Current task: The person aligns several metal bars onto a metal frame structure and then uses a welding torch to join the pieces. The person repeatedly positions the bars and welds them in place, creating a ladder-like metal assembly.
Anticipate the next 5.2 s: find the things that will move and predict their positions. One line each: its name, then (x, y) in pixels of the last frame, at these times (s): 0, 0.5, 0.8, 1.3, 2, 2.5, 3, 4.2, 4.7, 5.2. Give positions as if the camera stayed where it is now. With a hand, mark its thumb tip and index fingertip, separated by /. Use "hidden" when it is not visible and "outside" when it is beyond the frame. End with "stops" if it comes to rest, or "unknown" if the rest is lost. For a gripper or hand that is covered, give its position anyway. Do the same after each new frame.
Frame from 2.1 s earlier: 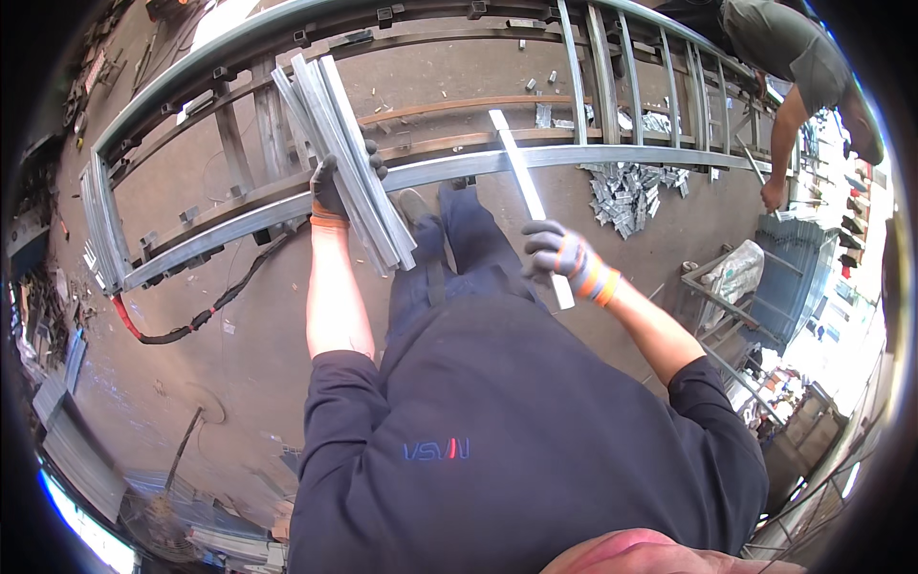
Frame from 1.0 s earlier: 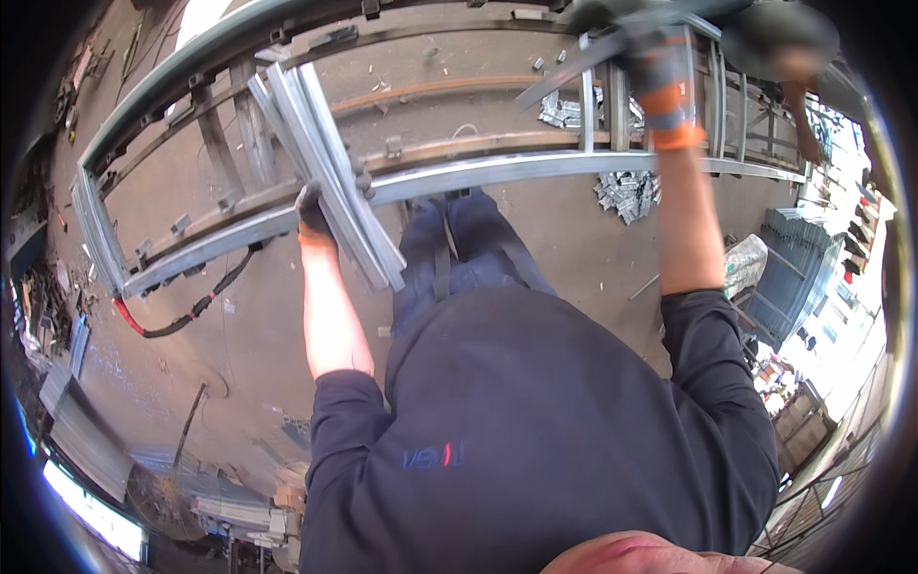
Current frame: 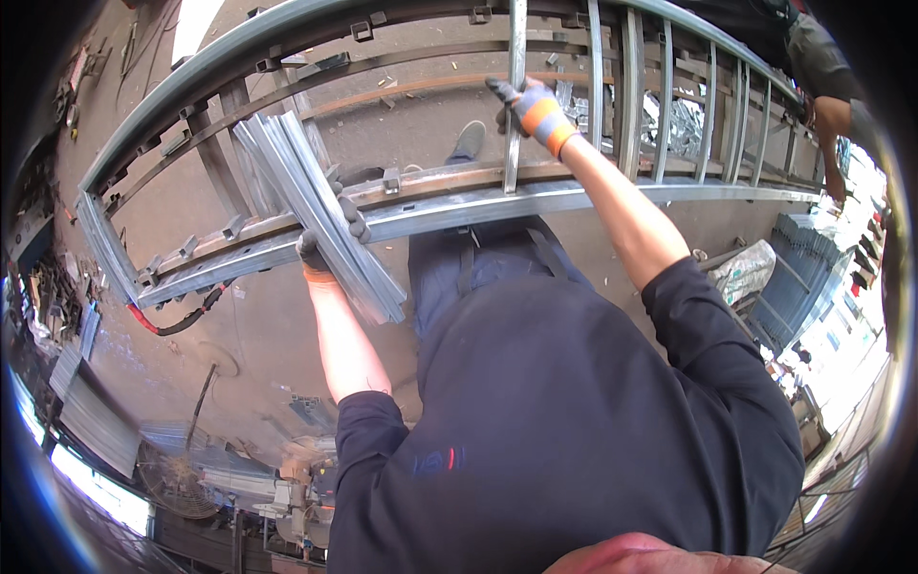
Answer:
bundle of galvanized metal bars: (321, 215) (321, 218) (318, 216) (323, 215) (326, 213) (302, 227) (274, 234) (310, 203) (326, 189) (295, 231)
galvanized metal bar: hidden hidden hidden hidden hidden (332, 219) (513, 213) (418, 256) (414, 245) (396, 265)
left hand: (308, 237)/(339, 184) (300, 242)/(339, 183) (307, 233)/(339, 182) (304, 233)/(341, 182) (311, 224)/(339, 175) (299, 243)/(339, 187) (262, 257)/(297, 209) (304, 217)/(328, 191) (317, 193)/(336, 191) (283, 234)/(314, 206)
right hand: (486, 81)/(502, 100) (494, 88)/(508, 108) (501, 95)/(510, 110) (498, 100)/(504, 115) (385, 224)/(406, 193) (342, 280)/(351, 255) (436, 212)/(425, 197) (427, 303)/(425, 300) (416, 264)/(411, 257) (385, 289)/(393, 283)

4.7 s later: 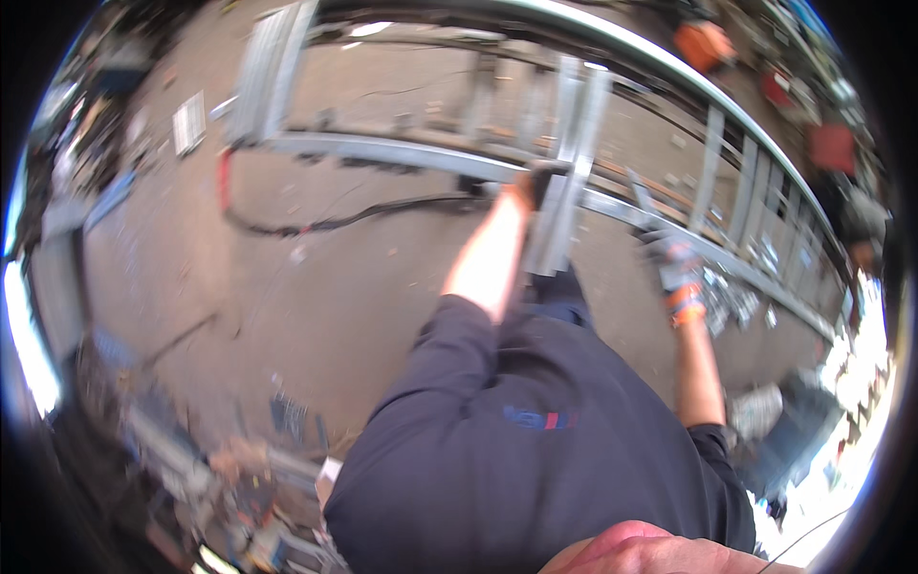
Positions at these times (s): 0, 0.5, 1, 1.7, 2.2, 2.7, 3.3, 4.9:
bundle of galvanized metal bars: (568, 166) (563, 170) (566, 170) (566, 167) (549, 158) (536, 159) (556, 167) (557, 157)
galvanized metal bar: (657, 227) (661, 226) (649, 237) (698, 189) (697, 192) (730, 227) (724, 171) (668, 152)
left hand: (561, 164)/(573, 173) (562, 163)/(585, 164) (562, 161)/(586, 159) (562, 164)/(590, 162) (547, 155)/(567, 151) (554, 159)/(549, 152) (550, 168)/(578, 168) (550, 163)/(576, 162)
right hand: (651, 242)/(647, 236) (641, 242)/(644, 242) (623, 275)/(638, 275) (675, 196)/(675, 183) (682, 188)/(684, 182) (715, 222)/(721, 205) (756, 152)/(729, 145) (671, 145)/(650, 151)

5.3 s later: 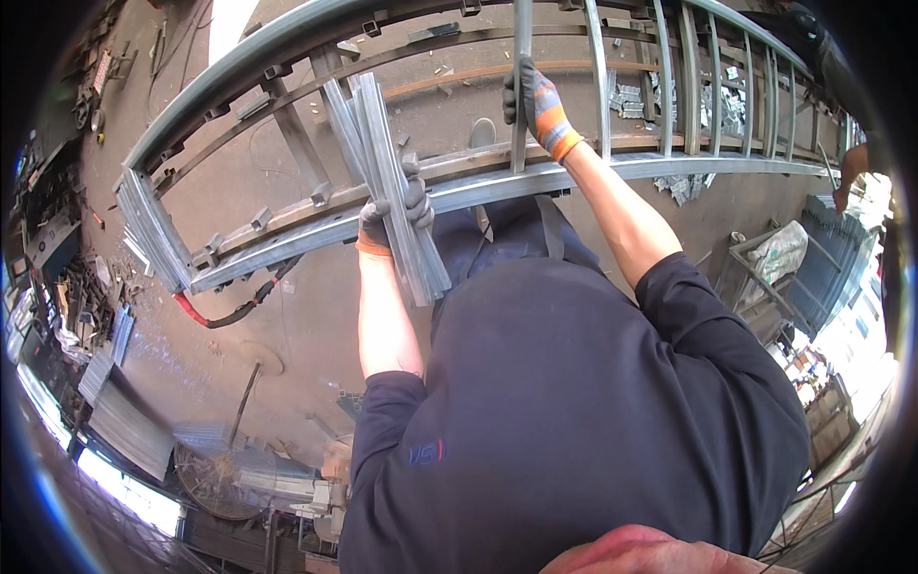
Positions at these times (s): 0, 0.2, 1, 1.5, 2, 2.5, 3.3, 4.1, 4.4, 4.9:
bundle of galvanized metal bars: (389, 189) (389, 188) (345, 183) (275, 257) (270, 261) (280, 255) (300, 254) (300, 243) stops
galvanized metal bar: (522, 79) (506, 82) (501, 74) stops
galvanized metal bar: hidden hidden (370, 161) (508, 121) (462, 225) (442, 258) (408, 217) (412, 194) (425, 272) (397, 273)
left hand: (378, 208)/(416, 168) (379, 208)/(415, 167) (369, 195)/(368, 151) (269, 265)/(275, 218) (259, 273)/(271, 220) (260, 257)/(270, 211) (260, 244)/(272, 203) (262, 238)/(272, 195) stops
right hand: (526, 58)/(510, 83) (503, 70)/(495, 101) (419, 221)/(425, 200) (436, 169)/(429, 150) (424, 206)/(419, 179) (473, 302)/(464, 293) (422, 235)/(412, 219) (433, 215)/(428, 200) (463, 306)/(457, 305) (432, 304)/(431, 298)

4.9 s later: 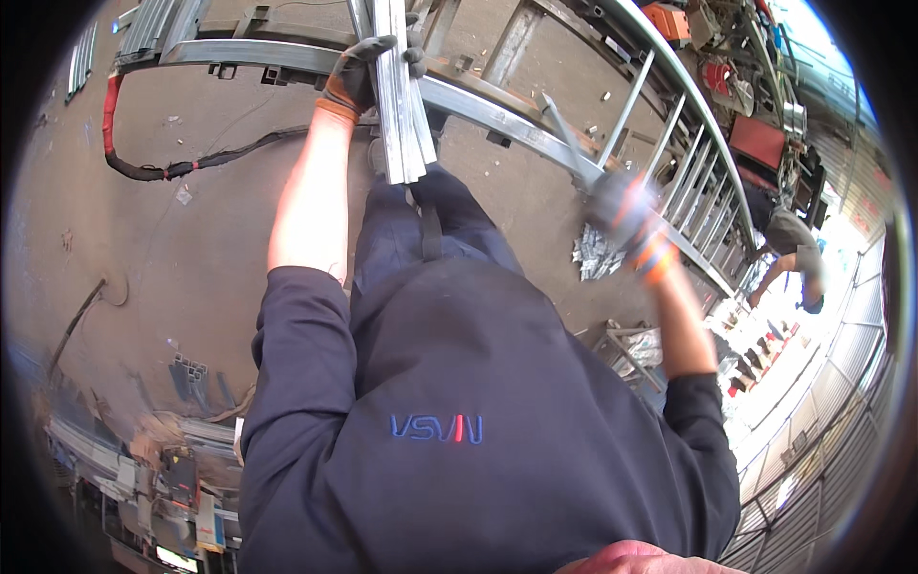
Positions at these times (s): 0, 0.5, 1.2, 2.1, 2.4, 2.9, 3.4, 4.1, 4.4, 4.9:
bundle of galvanized metal bars: (396, 83) (388, 71) (384, 54) (381, 50) (376, 54) (412, 58) (273, 17) stops
galvanized metal bar: (585, 165) (672, 147) (610, 83) (562, 72) (574, 63) (582, 63) stops
galvanized metal bar: hidden hidden hidden hidden hidden (456, 41) (569, 103) (571, 102) (555, 82) (453, 152)
left hand: (389, 40)/(420, 26) (382, 41)/(415, 22) (379, 41)/(412, 30) (372, 44)/(402, 27) (373, 45)/(399, 31) (427, 63)/(440, 42) (267, 20)/(315, 3) (265, 14)/outside (265, 12)/(315, 2) (258, 16)/(311, 4)
right hand: (585, 213)/(585, 207) (726, 161)/(715, 156) (601, 83)/(574, 85) (531, 97)/(532, 110) (548, 73)/(550, 92) (449, 98)/(444, 94) (498, 84)/(502, 72) (494, 83)/(498, 69) (490, 73)/(491, 57) (425, 150)/(436, 133)

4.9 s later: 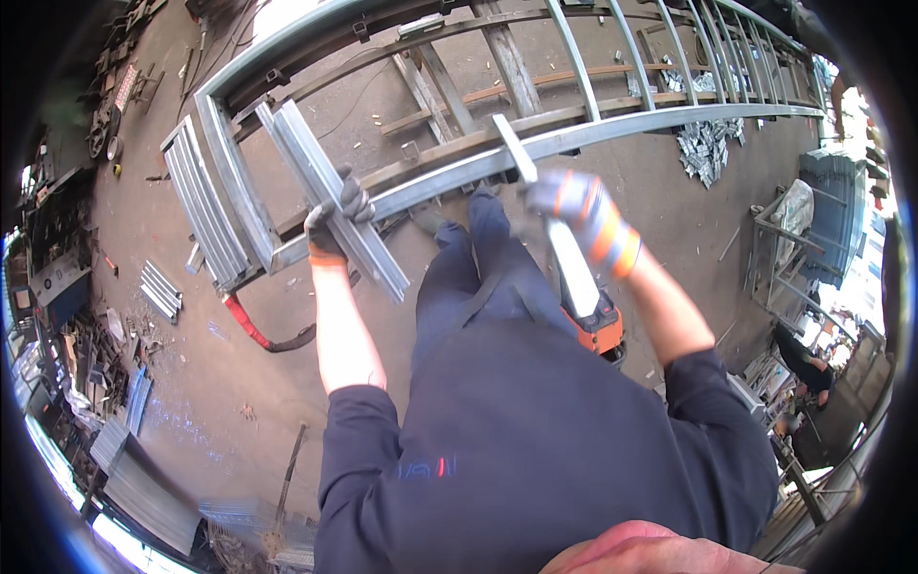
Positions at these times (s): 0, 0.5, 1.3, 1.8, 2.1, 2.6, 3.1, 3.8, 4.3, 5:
bundle of galvanized metal bars: (333, 198) (329, 199) (328, 194) (332, 200) (325, 202) (309, 207) (312, 209) (323, 212) (318, 208) (313, 209)
galvanized metal bar: (549, 212) (599, 183) (556, 196) (555, 163) (554, 97) (558, 126) (543, 180) outside (558, 48) (498, 53)
left hand: (324, 207)/(350, 167) (323, 209)/(346, 172) (325, 209)/(348, 170) (326, 206)/(350, 167) (326, 212)/(345, 174) (317, 227)/(333, 185) (317, 218)/(332, 181) (321, 212)/(340, 177) (320, 216)/(338, 181) (311, 220)/(326, 187)
right hand: (529, 223)/(528, 209) (577, 198)/(586, 190) (557, 240)/(568, 227) (532, 164)/(532, 154) (562, 154)/(543, 135) (567, 167)/(553, 159) (569, 213)/(562, 211) (561, 20)/(549, 24) (545, 24)/(551, 40) (479, 62)/(488, 64)

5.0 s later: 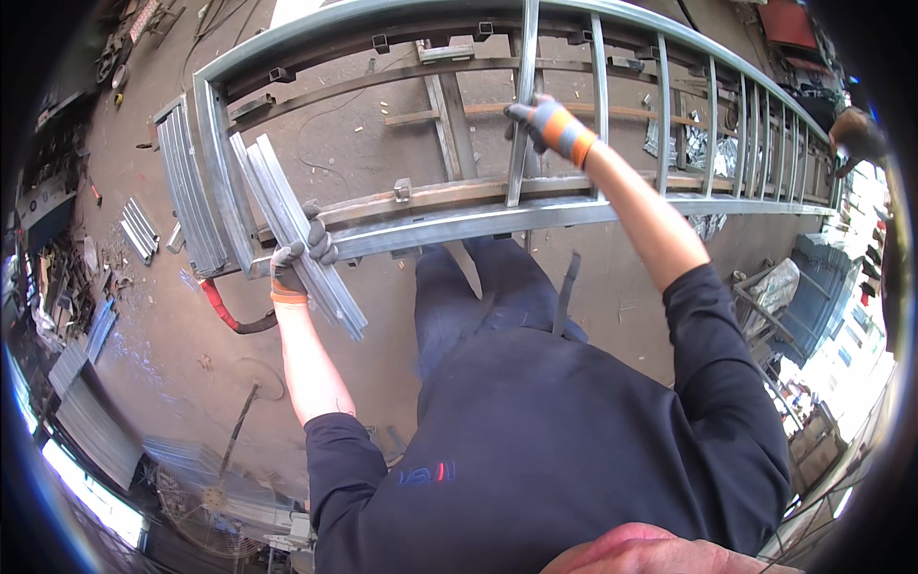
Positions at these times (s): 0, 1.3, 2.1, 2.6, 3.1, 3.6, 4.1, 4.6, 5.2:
bundle of galvanized metal bars: (297, 234) (273, 236) (246, 253) (230, 260) (243, 240) (243, 243) (234, 233) (245, 256) (248, 255)
galvanized metal bar: hidden (302, 238) (506, 204) (474, 161) (378, 210) (402, 285) (417, 290) (429, 290) (437, 200)
left hand: (293, 248)/(313, 210) (264, 230)/(310, 204) (230, 252)/(258, 231) (228, 249)/(253, 224) (225, 235)/(244, 212) (227, 240)/(245, 216) (263, 243)/(261, 215) (234, 255)/(258, 229) (238, 254)/(261, 227)
right hand: (500, 107)/(510, 108) (324, 296)/(338, 275) (427, 201)/(422, 183) (427, 197)/(427, 180) (372, 233)/(374, 204) (378, 299)/(394, 285) (425, 311)/(409, 308) (424, 311)/(427, 307) (415, 225)/(408, 214)

